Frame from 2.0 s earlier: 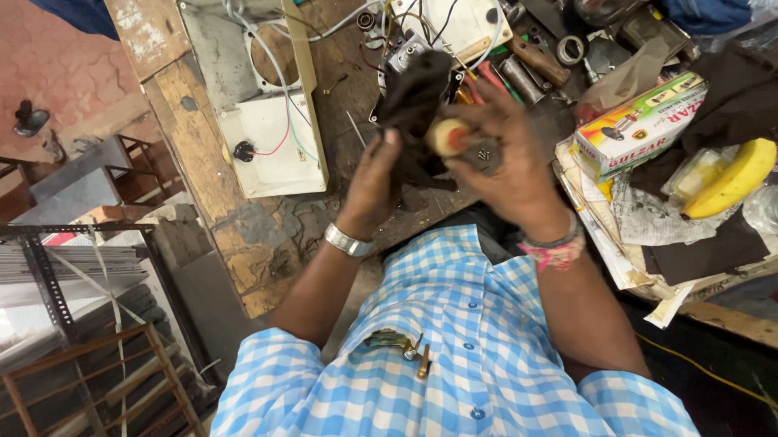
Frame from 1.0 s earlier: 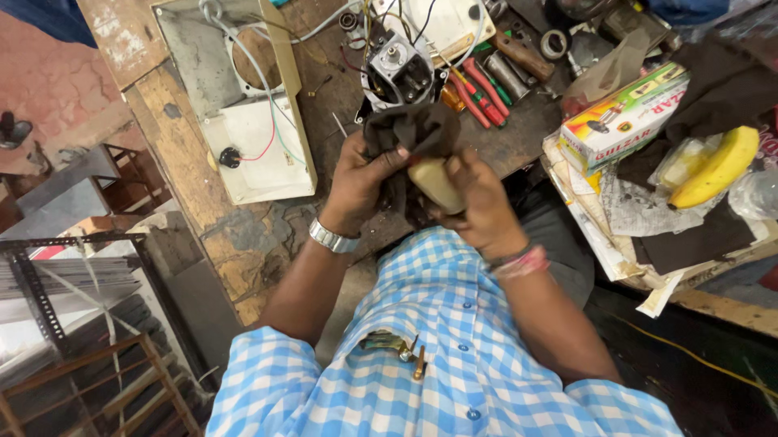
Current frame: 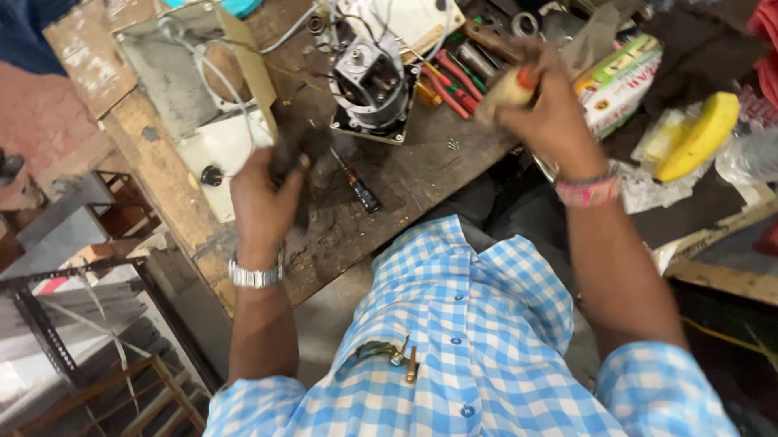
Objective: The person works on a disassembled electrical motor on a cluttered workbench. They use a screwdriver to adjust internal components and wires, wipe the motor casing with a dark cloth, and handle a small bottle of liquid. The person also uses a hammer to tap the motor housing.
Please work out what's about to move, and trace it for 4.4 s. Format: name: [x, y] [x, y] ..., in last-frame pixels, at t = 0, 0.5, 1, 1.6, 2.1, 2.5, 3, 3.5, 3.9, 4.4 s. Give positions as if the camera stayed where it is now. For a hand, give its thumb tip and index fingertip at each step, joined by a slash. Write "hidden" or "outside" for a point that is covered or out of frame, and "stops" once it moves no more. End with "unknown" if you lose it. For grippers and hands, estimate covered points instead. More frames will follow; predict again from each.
dark brown cloth: [298, 152] [320, 206] [321, 201] [369, 200] [283, 223] [298, 247] [328, 235] [288, 229] stops
small oil bottle with red cap: [508, 95] [559, 36] [542, 55] stops
black-handled screwdriver: [348, 174] [348, 174] [348, 174] [348, 174] [329, 179] [337, 176] [303, 182] [301, 171] stops
left hand: [301, 166]/[284, 161] [328, 218]/[312, 198] [325, 203]/[308, 186] [373, 207]/[359, 181] [297, 225]/[276, 209] [315, 241]/[299, 220] [338, 209]/[324, 194] [392, 179]/[365, 151] [406, 178]/[363, 153] [404, 175]/[364, 150]
right hand: [497, 109]/[522, 66] [552, 50]/[572, 32] [573, 27]/[587, 4] [397, 201]/[369, 175] [368, 219]/[356, 189] [363, 215]/[354, 202] [368, 220]/[358, 202] [415, 152]/[416, 137] [491, 43]/[490, 27] [500, 14]/[494, 7]

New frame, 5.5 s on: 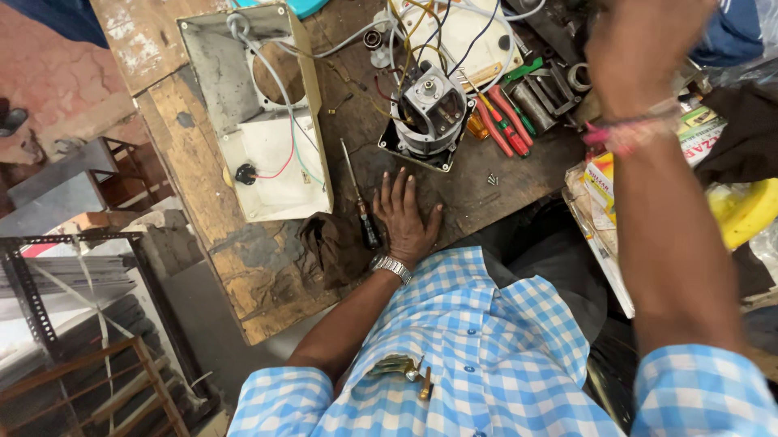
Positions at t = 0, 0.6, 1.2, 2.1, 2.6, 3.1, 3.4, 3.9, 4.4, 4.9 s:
wooden-handled hammer: hidden [514, 193] [497, 191] [489, 184] [491, 178] [480, 179] [484, 179] [474, 183] [505, 167] [543, 127]
electric motor with wires: [428, 114] [429, 130] [432, 126] [427, 119] [428, 122] [428, 123] [426, 125] [421, 124] [423, 133] [430, 132]
left hand: [438, 206]/[410, 177] [445, 165]/[356, 113] [455, 155]/[375, 92] [449, 148]/[368, 81] [450, 149]/[370, 89] [452, 150]/[374, 87] [449, 154]/[371, 90] [449, 151]/[367, 88] [445, 163]/[367, 106] [438, 197]/[378, 168]
right hand: [622, 35]/outside [492, 215]/[502, 205] [479, 207]/[486, 209] [471, 203]/[479, 189] [469, 197]/[478, 192] [466, 199]/[480, 185] [468, 201]/[482, 185] [467, 203]/[478, 195] [493, 193]/[518, 163] [547, 146]/[546, 134]

